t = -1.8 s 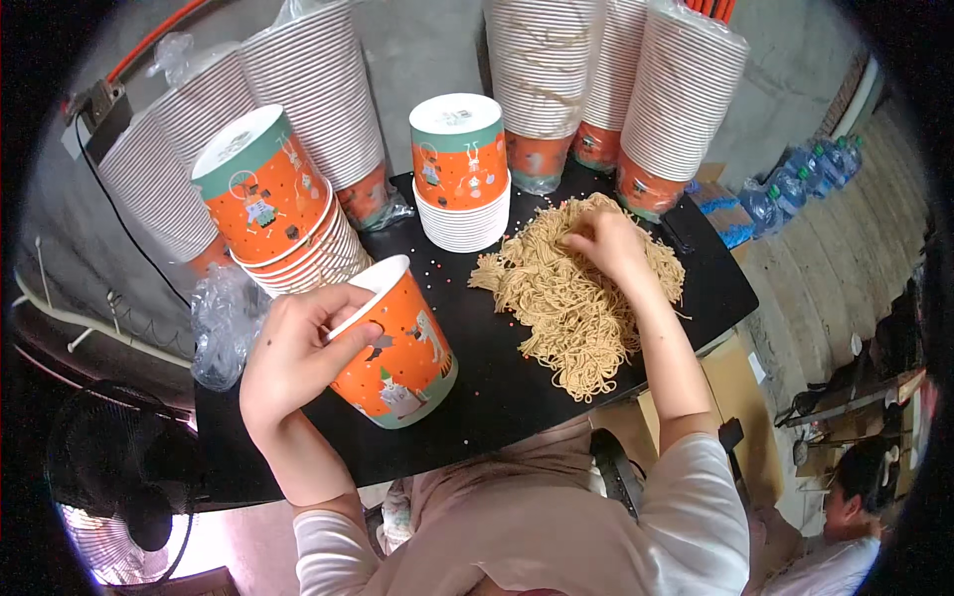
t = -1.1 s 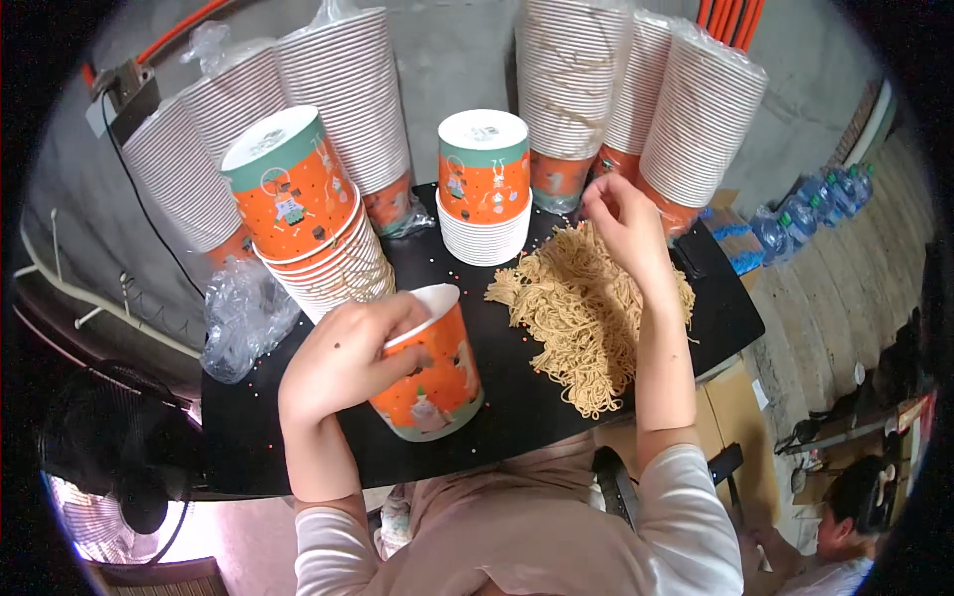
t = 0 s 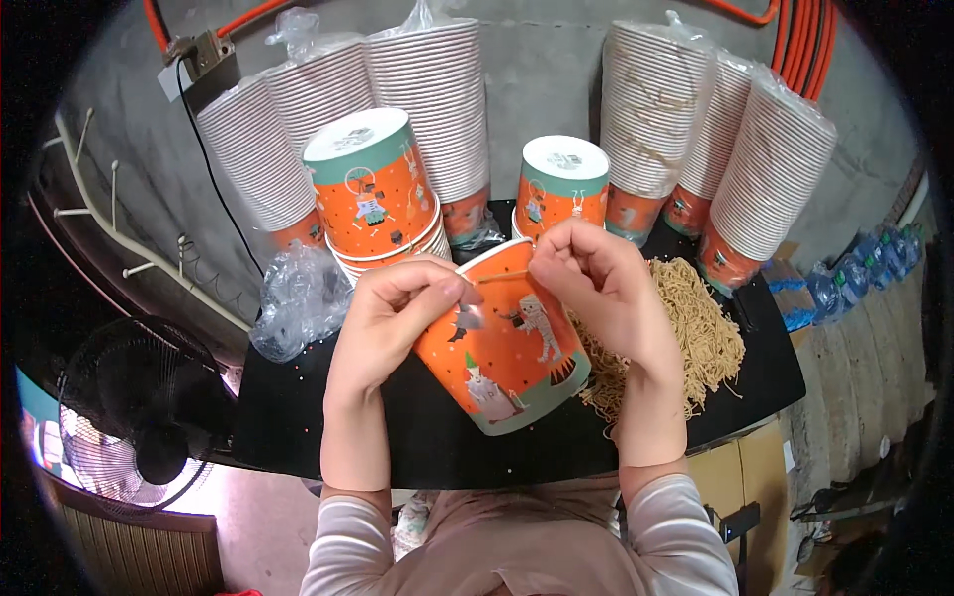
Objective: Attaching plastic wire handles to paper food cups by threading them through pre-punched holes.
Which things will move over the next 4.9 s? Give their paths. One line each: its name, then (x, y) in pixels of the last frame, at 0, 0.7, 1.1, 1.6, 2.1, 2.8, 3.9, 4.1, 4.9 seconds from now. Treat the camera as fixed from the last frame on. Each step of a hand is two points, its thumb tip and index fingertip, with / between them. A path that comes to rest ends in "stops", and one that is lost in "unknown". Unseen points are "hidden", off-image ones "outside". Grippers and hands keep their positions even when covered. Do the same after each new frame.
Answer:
orange printed paper cup: (502, 337) (499, 315) (507, 357) (497, 356) (505, 330) (505, 289) (485, 313) (495, 315) (465, 344)
tan handle string: (522, 276) (546, 278) (533, 274) (532, 298) hidden hidden (514, 257) (509, 262) (500, 293)
left hand: (461, 294)/(472, 287) (456, 310)/(470, 261) (481, 295)/(488, 287) (467, 296)/(475, 297) (475, 303)/(471, 239) (485, 294)/(495, 246) (469, 276)/(476, 271) (456, 264)/(462, 261) (483, 315)/(464, 227)
right hand: (533, 266)/(543, 271) (519, 290)/(526, 273) (507, 289)/(515, 276) (499, 308)/(501, 288) (520, 282)/(528, 269) (517, 269)/(528, 261) (503, 265)/(504, 246) (512, 258)/(501, 240) (485, 311)/(482, 300)

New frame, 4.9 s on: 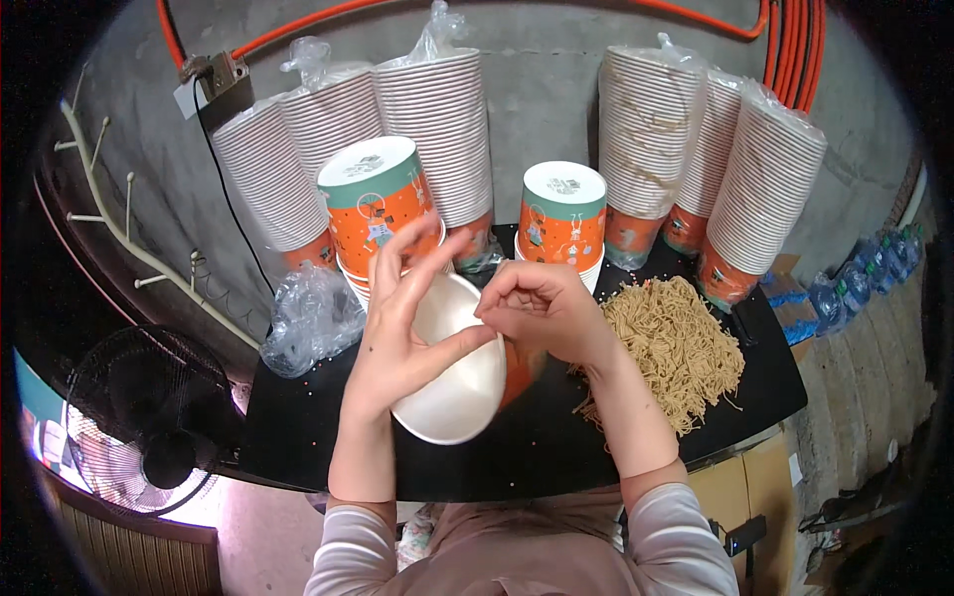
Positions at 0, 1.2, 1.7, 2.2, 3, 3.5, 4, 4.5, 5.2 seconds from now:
orange printed paper cup: (467, 358) (487, 400) (496, 400) (482, 399) (500, 383) (499, 364) (499, 367) (498, 371) (482, 373)
tan handle string: (499, 310) (506, 285) (489, 304) (479, 322) (483, 313) (472, 314) (471, 323) (463, 322) (476, 305)
left hand: (483, 330)/(465, 248) (477, 320)/(477, 315) (476, 324)/(487, 315) (479, 326)/(474, 306) (473, 312)/(469, 307) (462, 313)/(458, 311) (457, 323)/(459, 319) (455, 322)/(458, 313) (442, 315)/(451, 315)
right hand: (486, 326)/(482, 316) (504, 314)/(487, 294) (501, 304)/(500, 294) (487, 317)/(486, 305) (488, 307)/(490, 297) (478, 310)/(484, 299) (478, 321)/(480, 313) (473, 320)/(471, 312) (465, 324)/(466, 319)

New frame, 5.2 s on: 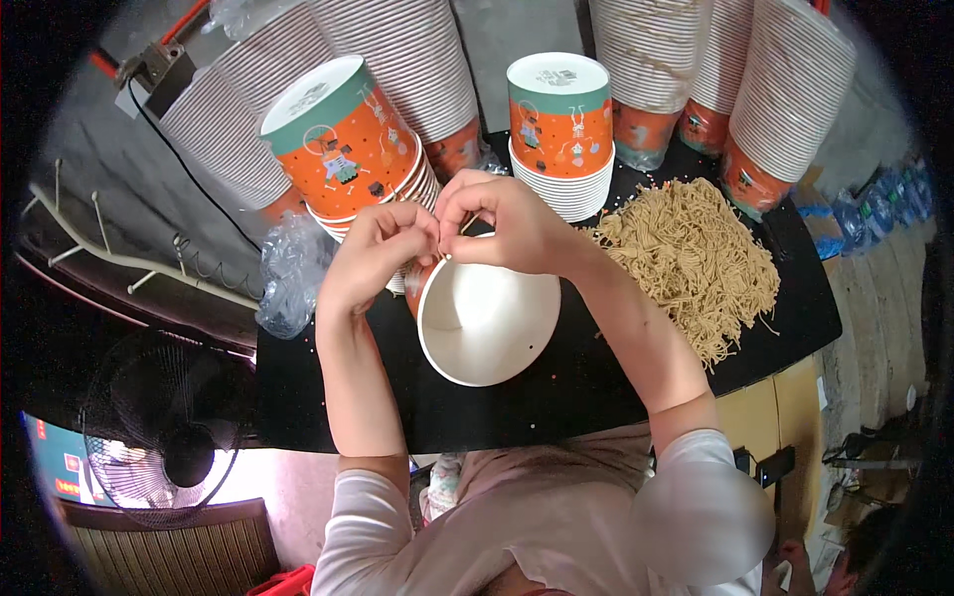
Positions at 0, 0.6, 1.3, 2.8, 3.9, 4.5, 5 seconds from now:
tan handle string: (465, 228) (442, 253) (435, 256) (441, 245) (446, 246) (458, 245) (452, 227)
right hand: (455, 252)/(455, 246) (450, 251)/(452, 240) (435, 257)/(451, 239) (450, 239)/(454, 231) (447, 233)/(445, 229) stops

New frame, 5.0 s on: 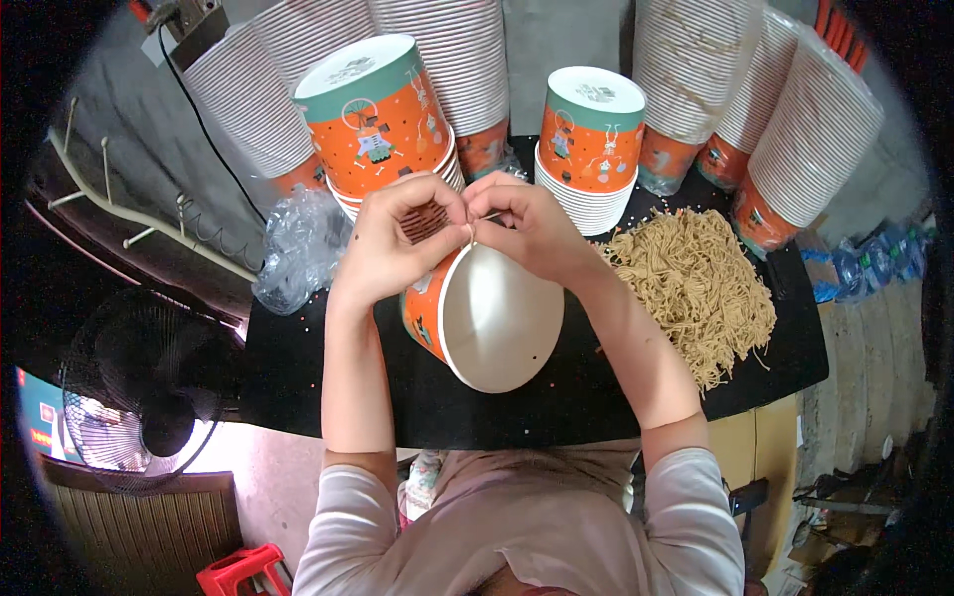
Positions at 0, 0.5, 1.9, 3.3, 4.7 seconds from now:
orange printed paper cup: (486, 311) (470, 327) (445, 308) (444, 306) (461, 300)
tan handle string: (480, 222) (446, 261) (426, 251) (439, 266) (445, 253)
left hand: (465, 232)/(454, 222) (432, 259)/(411, 252) (406, 276)/(377, 261) (405, 268)/(360, 280) (424, 269)/(426, 250)
right hand: (470, 229)/(467, 228) (448, 251)/(448, 246) (437, 257)/(443, 250) (429, 276)/(436, 262) (459, 271)/(455, 249)

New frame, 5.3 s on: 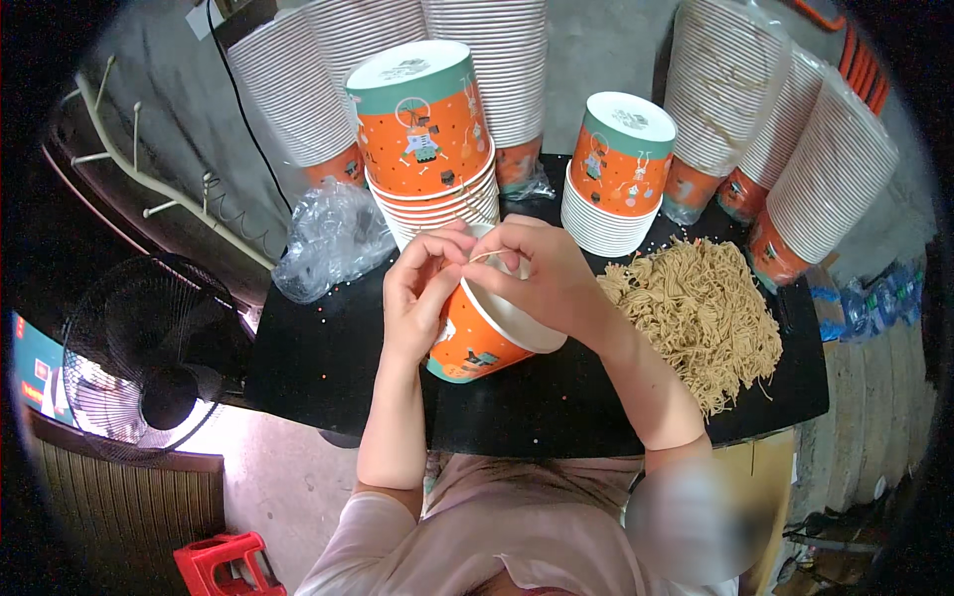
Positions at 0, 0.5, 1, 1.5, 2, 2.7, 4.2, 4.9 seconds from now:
orange printed paper cup: (492, 305) (494, 306) (495, 305) (500, 309) (502, 309) (504, 307) (520, 331) (538, 332)
tan handle string: (490, 253) (490, 252) (493, 256) (499, 258) (499, 264) (509, 258) (485, 252) (504, 235)
left hand: (460, 270)/(460, 258) (460, 267)/(461, 262) (453, 268)/(447, 250) (470, 276)/(465, 270) (470, 273)/(467, 270) (472, 279)/(473, 272) (463, 277)/(461, 278) (472, 276)/(472, 272)
right hand: (481, 269)/(491, 265) (491, 264)/(497, 261) (473, 270)/(482, 265) (492, 281)/(501, 273) (480, 280)/(499, 282) (507, 267)/(516, 262) (495, 258)/(506, 248) (498, 239)/(510, 237)

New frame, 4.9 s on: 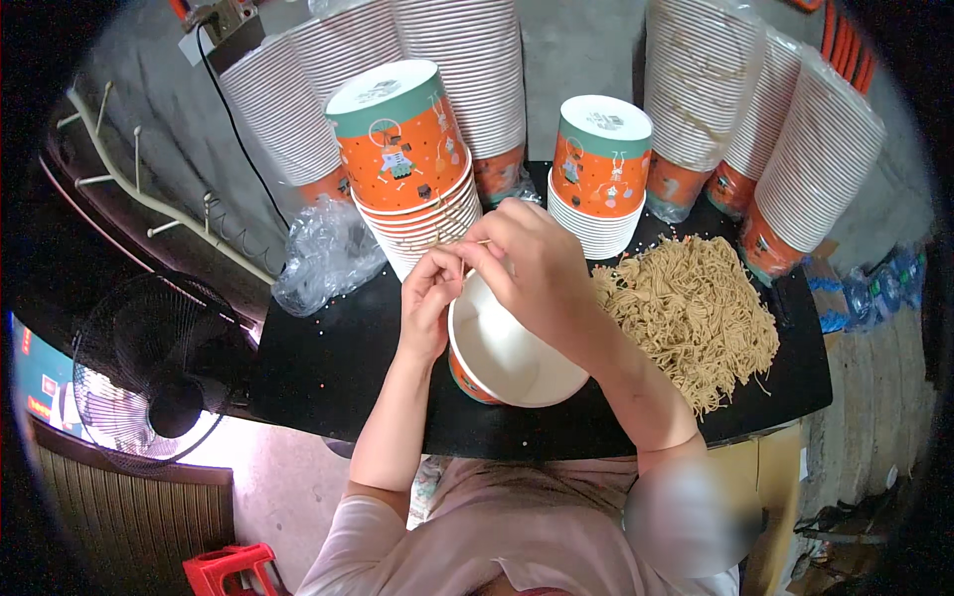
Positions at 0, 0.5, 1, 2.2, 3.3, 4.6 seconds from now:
orange printed paper cup: (516, 335) (514, 329) (500, 306) (511, 319) (551, 296) (538, 210)
tan handle string: (480, 243) (469, 246) (557, 271) hidden (607, 194) (572, 143)
left hand: (454, 284)/(454, 280) (462, 277)/(462, 270) (436, 256)/(431, 244) (534, 231)/(524, 257) (515, 308)/(520, 205) (538, 220)/(543, 190)
right hand: (470, 247)/(481, 245) (483, 245)/(481, 237) (580, 184)/(519, 187) (536, 230)/(520, 210) (597, 204)/(600, 192) (580, 233)/(583, 216)

